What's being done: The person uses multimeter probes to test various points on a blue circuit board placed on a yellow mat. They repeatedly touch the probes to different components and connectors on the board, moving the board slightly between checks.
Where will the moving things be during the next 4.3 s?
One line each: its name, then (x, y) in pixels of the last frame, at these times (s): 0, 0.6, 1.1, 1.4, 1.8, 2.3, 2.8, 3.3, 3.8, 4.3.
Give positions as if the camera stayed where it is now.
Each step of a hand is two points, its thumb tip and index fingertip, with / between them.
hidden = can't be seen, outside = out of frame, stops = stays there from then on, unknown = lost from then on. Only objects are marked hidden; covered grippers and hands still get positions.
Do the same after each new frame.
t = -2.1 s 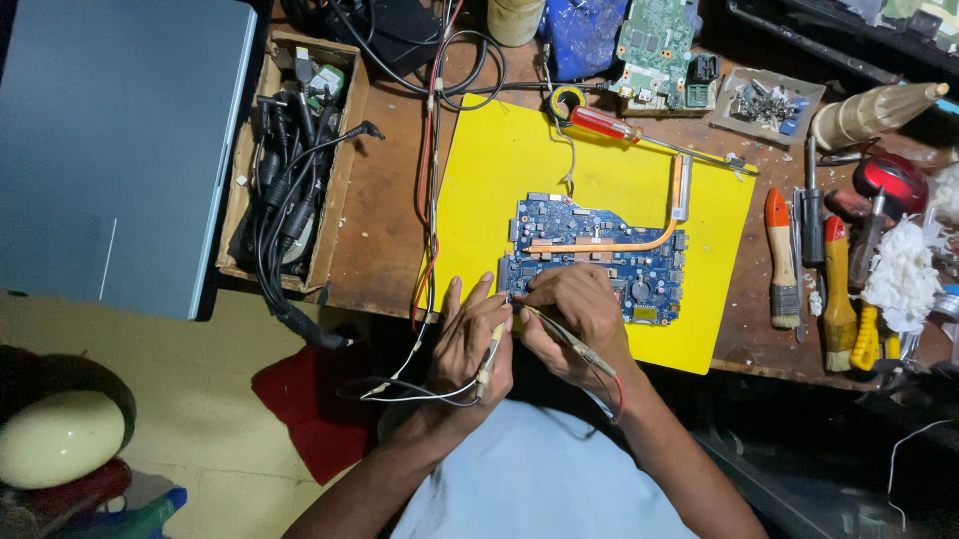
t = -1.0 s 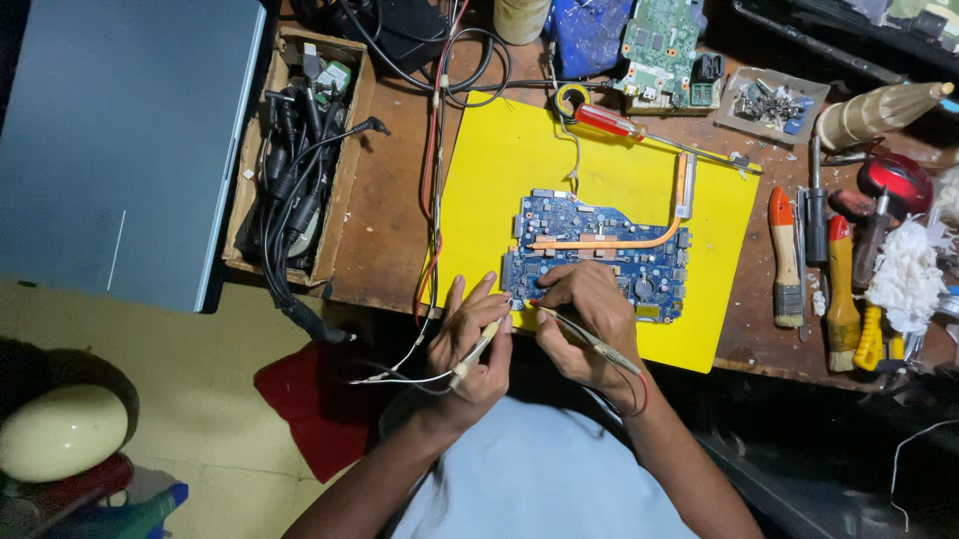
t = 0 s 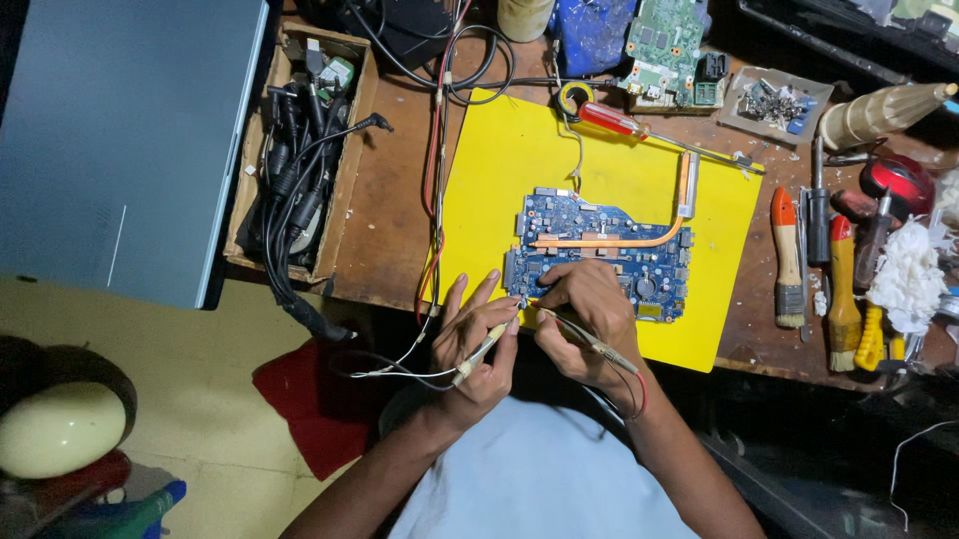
taped multimeter probe with black and white leads: (482, 349) (476, 346) (477, 345) (474, 346) (489, 332) (495, 325) (496, 314) (492, 318) (493, 318) (482, 317)
taped red multimeter probe: (590, 341) (586, 338) (585, 338) (591, 341) (592, 339) (591, 338) (591, 337) (590, 335) (589, 336) (616, 337)
left hand: (517, 320)/(517, 320) (510, 317)/(510, 315) (512, 316)/(511, 312) (512, 317)/(512, 314) (519, 309)/(517, 306) (520, 301)/(521, 294) stops
right hand: (539, 310)/(546, 313) (535, 308)/(541, 309) (534, 309)/(539, 310) (540, 306)/(542, 308) (544, 300)/(545, 302) (543, 301)/(545, 302) (541, 299)/(546, 303) (542, 297)/(544, 299) (542, 297)/(544, 298) (567, 296)/(566, 294)

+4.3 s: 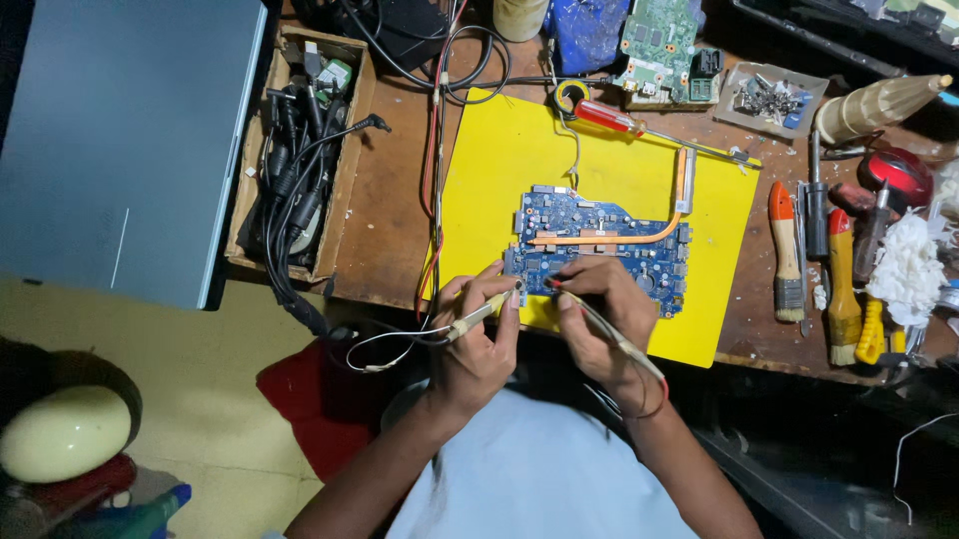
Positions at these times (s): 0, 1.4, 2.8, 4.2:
taped multimeter probe with black and white leads: (479, 314) (492, 291) stops
left hand: (512, 297)/(514, 290) (529, 292)/(535, 282) (530, 290)/(537, 282) (530, 284)/(536, 278)

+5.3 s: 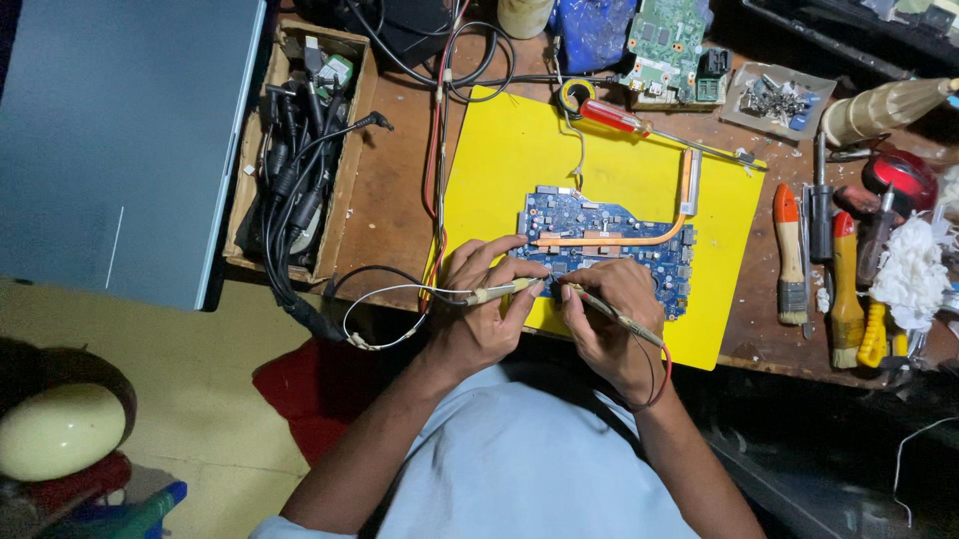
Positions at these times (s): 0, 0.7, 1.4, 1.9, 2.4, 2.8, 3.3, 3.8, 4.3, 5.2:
blue circuit board with copper heat pipe: (602, 253) (602, 253) (602, 253) (608, 259) (602, 263) (611, 267) (614, 270) stops
taped multimeter probe with black and white leads: (502, 289) (501, 289) (492, 289) (471, 247) (477, 252) (479, 271) (482, 279) (483, 281) (490, 283) (507, 294)
taped red multimeter probe: (614, 314) (614, 312) (667, 328) (736, 305) (721, 308) (734, 327) (736, 335) (737, 338) (735, 338) (608, 313)
left hand: (535, 284)/(541, 275) (533, 284)/(541, 277) (534, 282)/(538, 271) (518, 241)/(523, 228) (523, 232)/(523, 218) (525, 243)/(524, 227) (531, 250)/(530, 236) (531, 250)/(530, 236) (534, 252)/(534, 235) (548, 258)/(549, 250)
right hand: (566, 286)/(563, 278) (567, 285)/(563, 279) (618, 283)/(621, 280) (728, 262)/(730, 235) (697, 259)/(720, 231) (721, 281)/(737, 252) (729, 282)/(740, 260) (735, 286)/(742, 262) (731, 289)/(738, 262) (583, 264)/(594, 264)

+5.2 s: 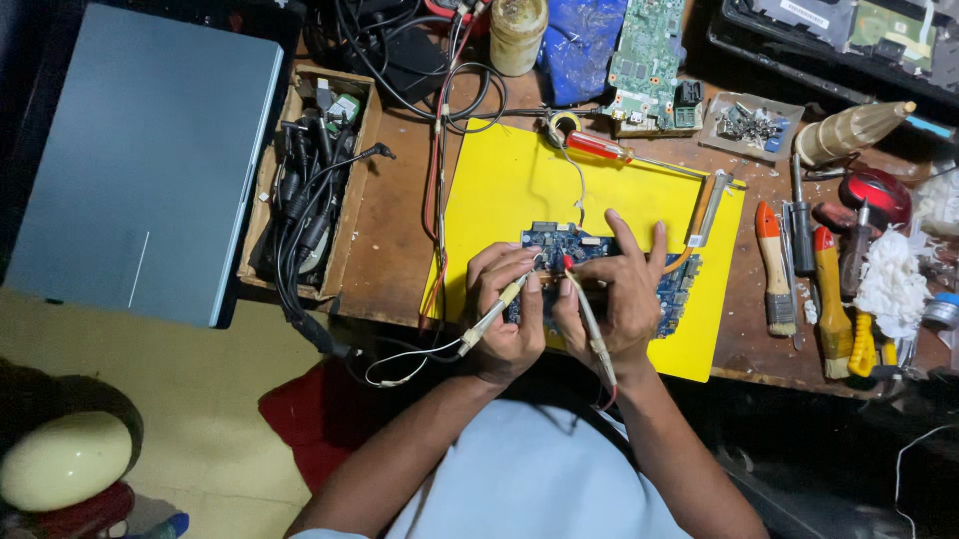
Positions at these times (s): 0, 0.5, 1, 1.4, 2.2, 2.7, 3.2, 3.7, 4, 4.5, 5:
taped multimeter probe with black and white leads: (496, 308) (501, 311) (503, 312) (503, 311) (508, 314) stops
taped red multimeter probe: (592, 325) (588, 325) (587, 326) (587, 327) (596, 320) (596, 319) (596, 317) (595, 318) (595, 318) (611, 320) (647, 341)
left hand: (534, 274)/(534, 267) (539, 271)/(539, 266) (542, 269)/(542, 265) (541, 271)/(542, 266) (544, 270)/(545, 262) (549, 268)/(554, 259) stops
right hand: (568, 280)/(578, 279) (562, 282)/(569, 275) (559, 279)/(565, 277) (559, 280)/(563, 278) (567, 274)/(575, 269) (567, 271)/(572, 264) (569, 270)/(570, 263) (567, 268)/(571, 265) (567, 269)/(571, 266) (587, 269)/(590, 263) (623, 291)/(634, 287)

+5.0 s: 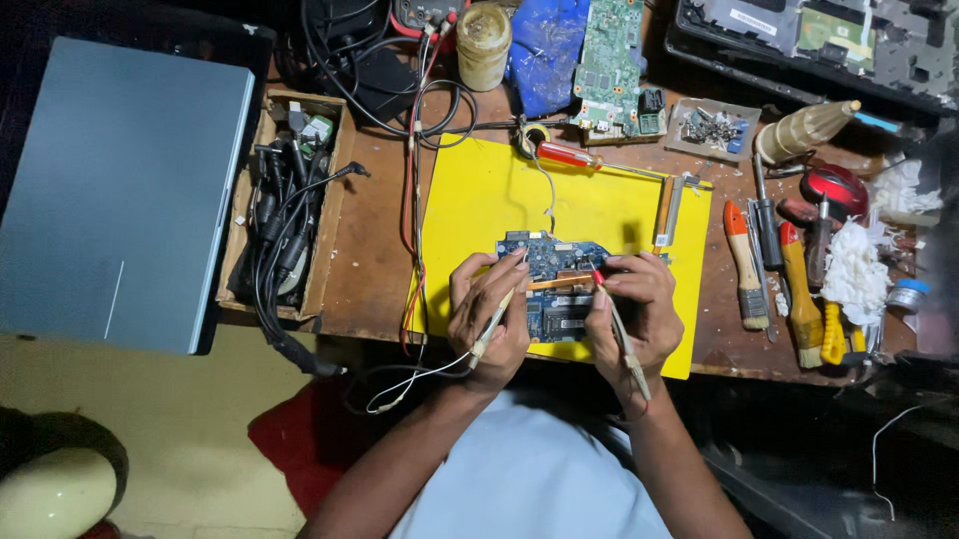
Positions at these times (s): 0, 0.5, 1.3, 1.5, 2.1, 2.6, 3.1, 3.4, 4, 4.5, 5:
taped multimeter probe with black and white leads: (493, 323) (493, 323) (494, 322) (494, 322) (495, 322) (495, 322) (494, 321) (494, 321) (495, 321) (495, 321) (494, 303)
taped red multimeter probe: (623, 338) (616, 329) (613, 327) (613, 327) (620, 324) (620, 323) (620, 325) (619, 325) (618, 324) (618, 323) (697, 335)
right hand: (597, 291)/(608, 287) (588, 283)/(596, 281) (584, 281)/(592, 278) (586, 281)/(592, 278) (598, 275)/(606, 274) (600, 275)/(606, 274) (604, 275)/(609, 276) (602, 274)/(609, 275) (600, 273)/(605, 272) (601, 274)/(606, 273) (692, 286)/(698, 279)

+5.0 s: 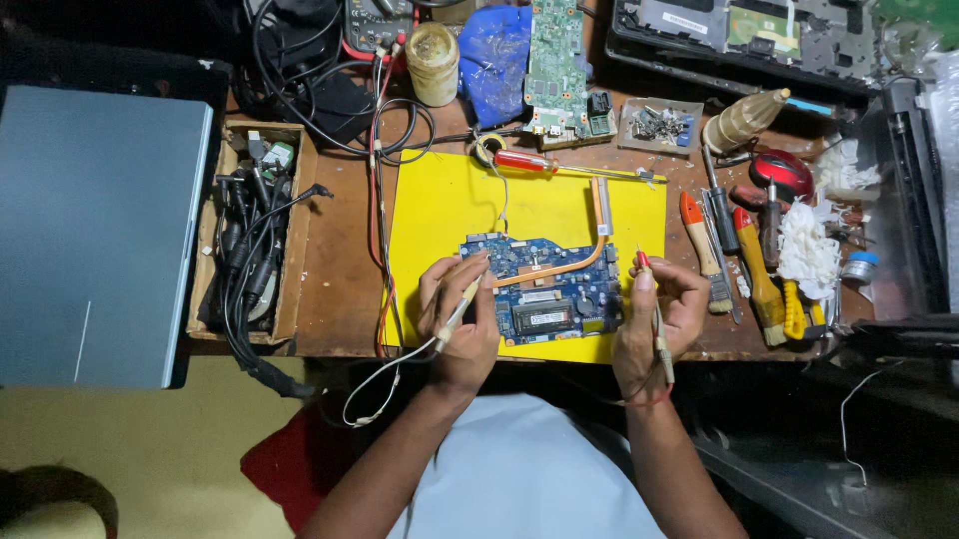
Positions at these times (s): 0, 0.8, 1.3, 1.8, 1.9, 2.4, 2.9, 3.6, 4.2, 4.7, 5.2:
blue circuit board with copper heat pipe: (536, 287) (540, 288) (517, 279) stops
taped multimeter probe with black and white leads: (460, 310) (470, 304) (458, 288) (530, 250) (529, 253) (530, 252) (531, 249) (512, 276) (526, 365) stops
taped red multimeter probe: (658, 323) (655, 324) (634, 330) (631, 322) (629, 322) (627, 319) (631, 317) (652, 322) (642, 328) stops
left hand: (484, 273)/(487, 265) (503, 279)/(504, 263) (498, 265)/(497, 250) (561, 274)/(566, 265) (562, 275)/(570, 265) (560, 273)/(568, 265) (559, 275)/(565, 268) (558, 277)/(570, 268) (560, 341)/(566, 332) stops
right hand: (648, 276)/(653, 269) (630, 278)/(640, 269) (603, 290)/(609, 279) (589, 290)/(590, 282) (587, 289)/(588, 283) (587, 287)/(588, 281) (588, 287)/(588, 283) (601, 292)/(603, 284) (586, 322)/(586, 317) stops

